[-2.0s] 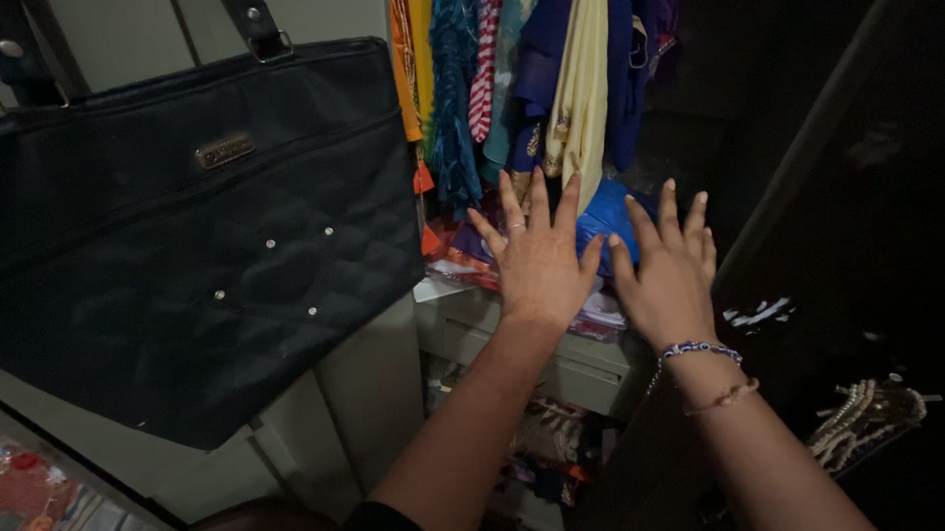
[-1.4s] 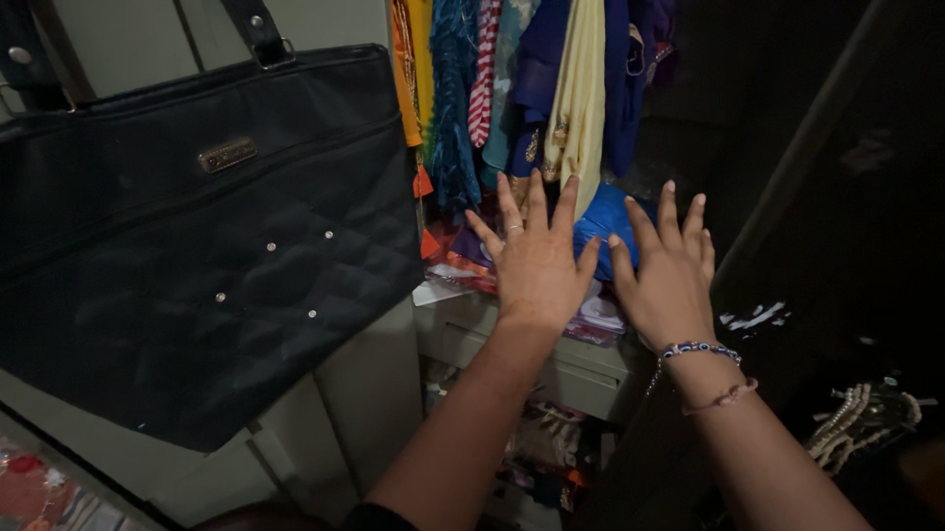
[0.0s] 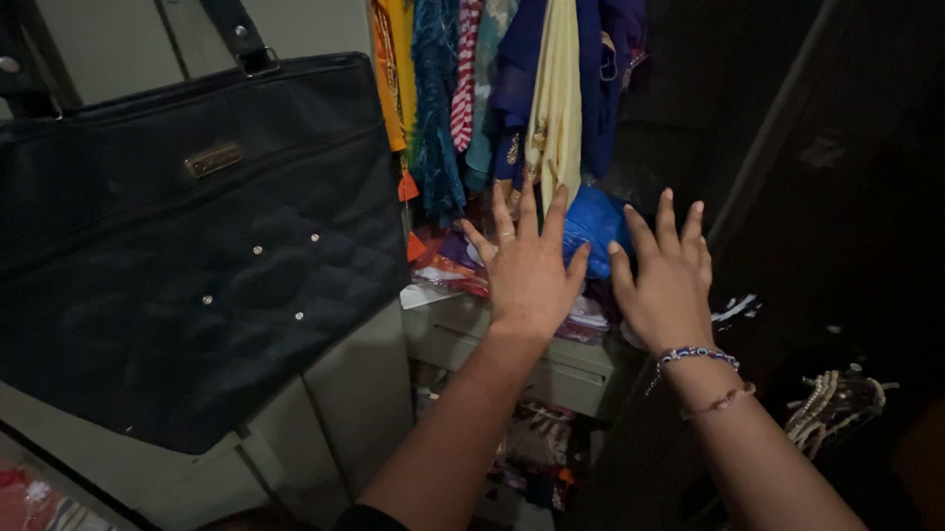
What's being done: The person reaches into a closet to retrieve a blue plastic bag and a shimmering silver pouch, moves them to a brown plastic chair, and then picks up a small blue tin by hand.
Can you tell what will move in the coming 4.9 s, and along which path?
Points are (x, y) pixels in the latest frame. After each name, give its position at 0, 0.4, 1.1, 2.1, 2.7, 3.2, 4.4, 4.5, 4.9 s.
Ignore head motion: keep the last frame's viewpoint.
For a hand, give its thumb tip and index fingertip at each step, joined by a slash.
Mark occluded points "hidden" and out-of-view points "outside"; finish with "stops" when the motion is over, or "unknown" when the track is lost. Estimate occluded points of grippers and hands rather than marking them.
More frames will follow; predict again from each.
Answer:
hanger with purple, navy and cream garments: (565, 86) (565, 86) (565, 86) (565, 86) (565, 86) (565, 86) (565, 86) (565, 86) (607, 16)
left hand: (583, 249)/(556, 187) (606, 264)/(580, 203) (624, 256)/(599, 201) (648, 231)/(622, 182) (654, 181)/(633, 128) (654, 89)/(639, 28) outside outside outside
right hand: (613, 247)/(630, 208) (629, 260)/(647, 222) (647, 258)/(657, 220) (665, 241)/(675, 206) (659, 197)/(674, 162) (652, 122)/(678, 87) outside outside outside

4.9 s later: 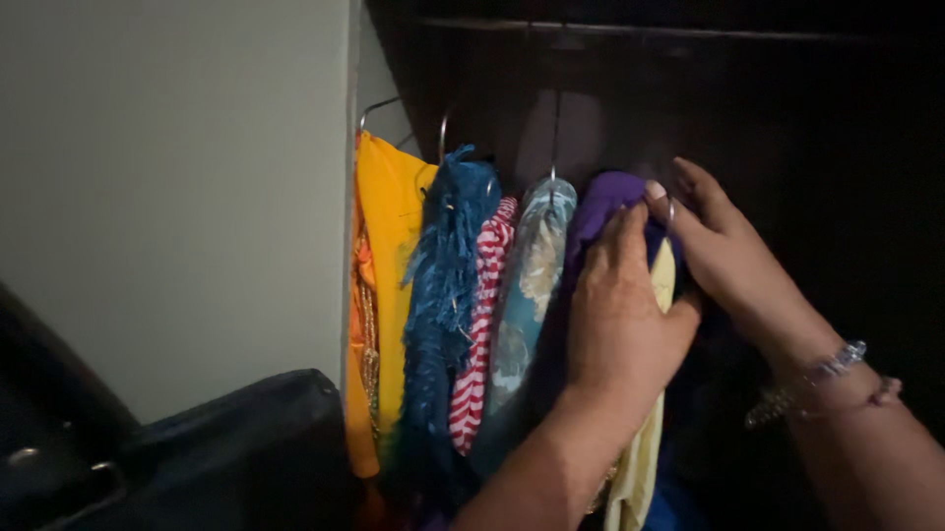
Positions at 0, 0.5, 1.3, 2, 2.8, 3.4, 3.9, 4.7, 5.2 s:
hanger with purple, navy and cream garments: (628, 295) (609, 282) (597, 284) (633, 292) (674, 316) (684, 316) (707, 319) (780, 333) (775, 315)
left hand: (692, 293)/(632, 191) (674, 315)/(612, 197) (683, 310)/(621, 198) (752, 336)/(716, 203) (814, 364)/(784, 232) (823, 357)/(803, 224) (875, 350)/(837, 214) (731, 205)/(702, 226) (780, 207)/(700, 188)
right hand: (650, 187)/(677, 160) (630, 174)/(675, 165) (618, 158)/(654, 140) (687, 126)/(691, 98) (752, 150)/(748, 124) (757, 149)/(769, 120) (820, 130)/(810, 109) (859, 127)/(837, 107) (836, 120)/(818, 103)

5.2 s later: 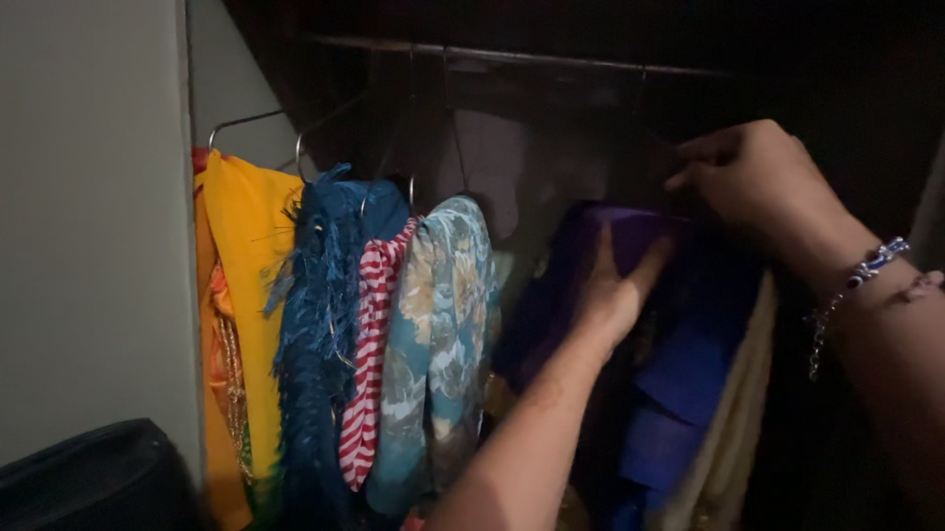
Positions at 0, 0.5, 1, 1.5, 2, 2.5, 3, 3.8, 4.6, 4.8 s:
blue plastic bag: hidden hidden hidden hidden hidden hidden hidden outside outside (514, 527)
hanger with purple, navy and cream garments: (664, 342) (666, 352) (681, 359) (697, 366) (682, 358) (667, 355) (651, 342) (660, 363) (648, 395) (648, 395)
left hand: (665, 243)/(601, 225) (681, 249)/(614, 226) (704, 258)/(640, 232) (734, 264)/(662, 226) (659, 286)/(622, 265) (597, 348)/(578, 336) (586, 381)/(565, 360) (532, 490)/(501, 452) (508, 527)/(460, 515) (507, 523)/(460, 507)
right hand: (702, 170)/(689, 155) (708, 177)/(694, 163) (725, 200)/(744, 201) (768, 212)/(780, 216) (749, 216)/(765, 231) (725, 225)/(752, 185) (660, 309)/(726, 273) (606, 473)/(665, 444) (555, 530)/(575, 530) (556, 530)/(578, 529)

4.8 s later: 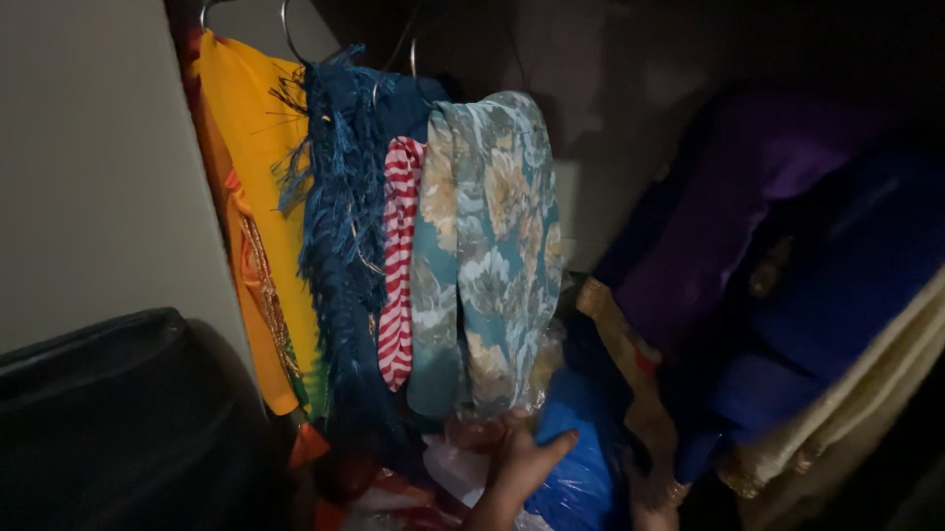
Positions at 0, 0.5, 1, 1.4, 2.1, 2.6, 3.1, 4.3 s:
blue plastic bag: (576, 454) (569, 427) (618, 497) outside hidden hidden hidden hidden
left hand: (575, 434)/(528, 414) (568, 433)/(509, 410) (550, 476)/(516, 428) outside/(507, 498) outside outside outside outside
right hand: (627, 443)/(652, 443) (631, 446)/(654, 445) (634, 473)/(648, 464) (634, 507)/(633, 491) outside outside outside outside

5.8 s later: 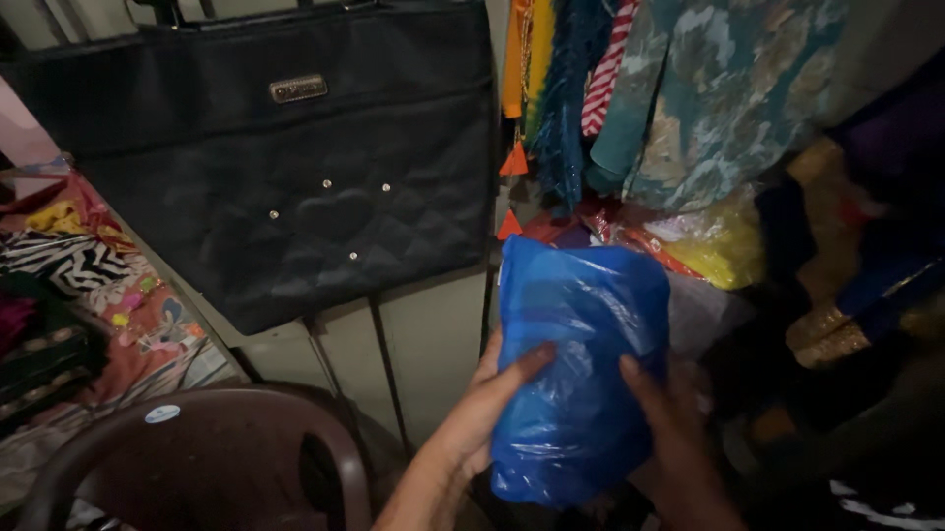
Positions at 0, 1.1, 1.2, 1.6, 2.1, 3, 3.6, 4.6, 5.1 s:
blue plastic bag: (579, 369) (329, 452) (306, 458) (243, 493) (220, 524) outside outside outside outside
left hand: (546, 350)/(538, 312) (292, 440)/(305, 425) (268, 449)/(286, 437) (215, 494)/(219, 482) (202, 528)/(208, 520) outside outside outside outside
right hand: (630, 356)/(631, 338) (378, 430)/(404, 399) (354, 439)/(384, 406) (291, 455)/(322, 436) (260, 473)/(280, 468) (254, 506)/(269, 530) (256, 516)/(278, 525) outside/(300, 525) outside/(289, 516)

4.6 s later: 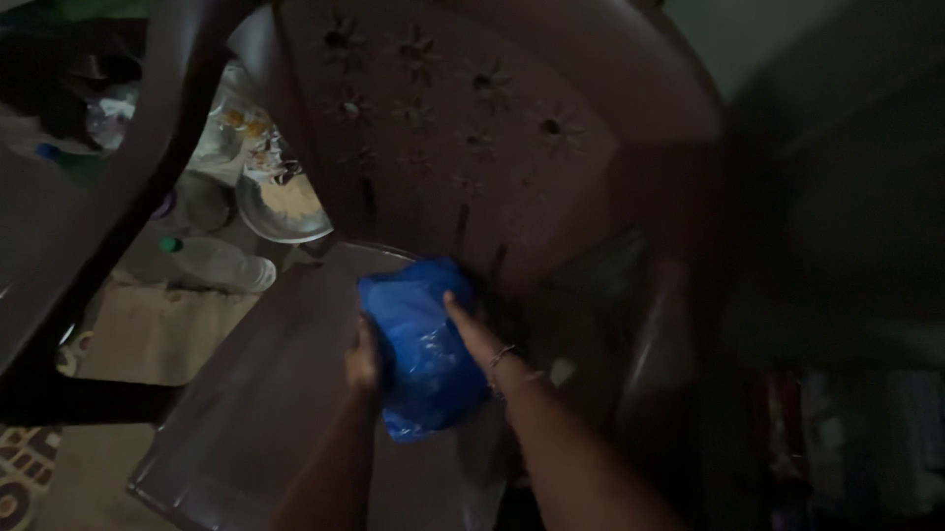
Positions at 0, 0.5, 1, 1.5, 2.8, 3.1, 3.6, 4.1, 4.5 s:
left hand: (362, 317)/(386, 332) (401, 303)/(381, 296) (851, 303)/(833, 241) unknown
right hand: (446, 299)/(475, 303) (444, 308)/(479, 295) outside/(880, 278) unknown

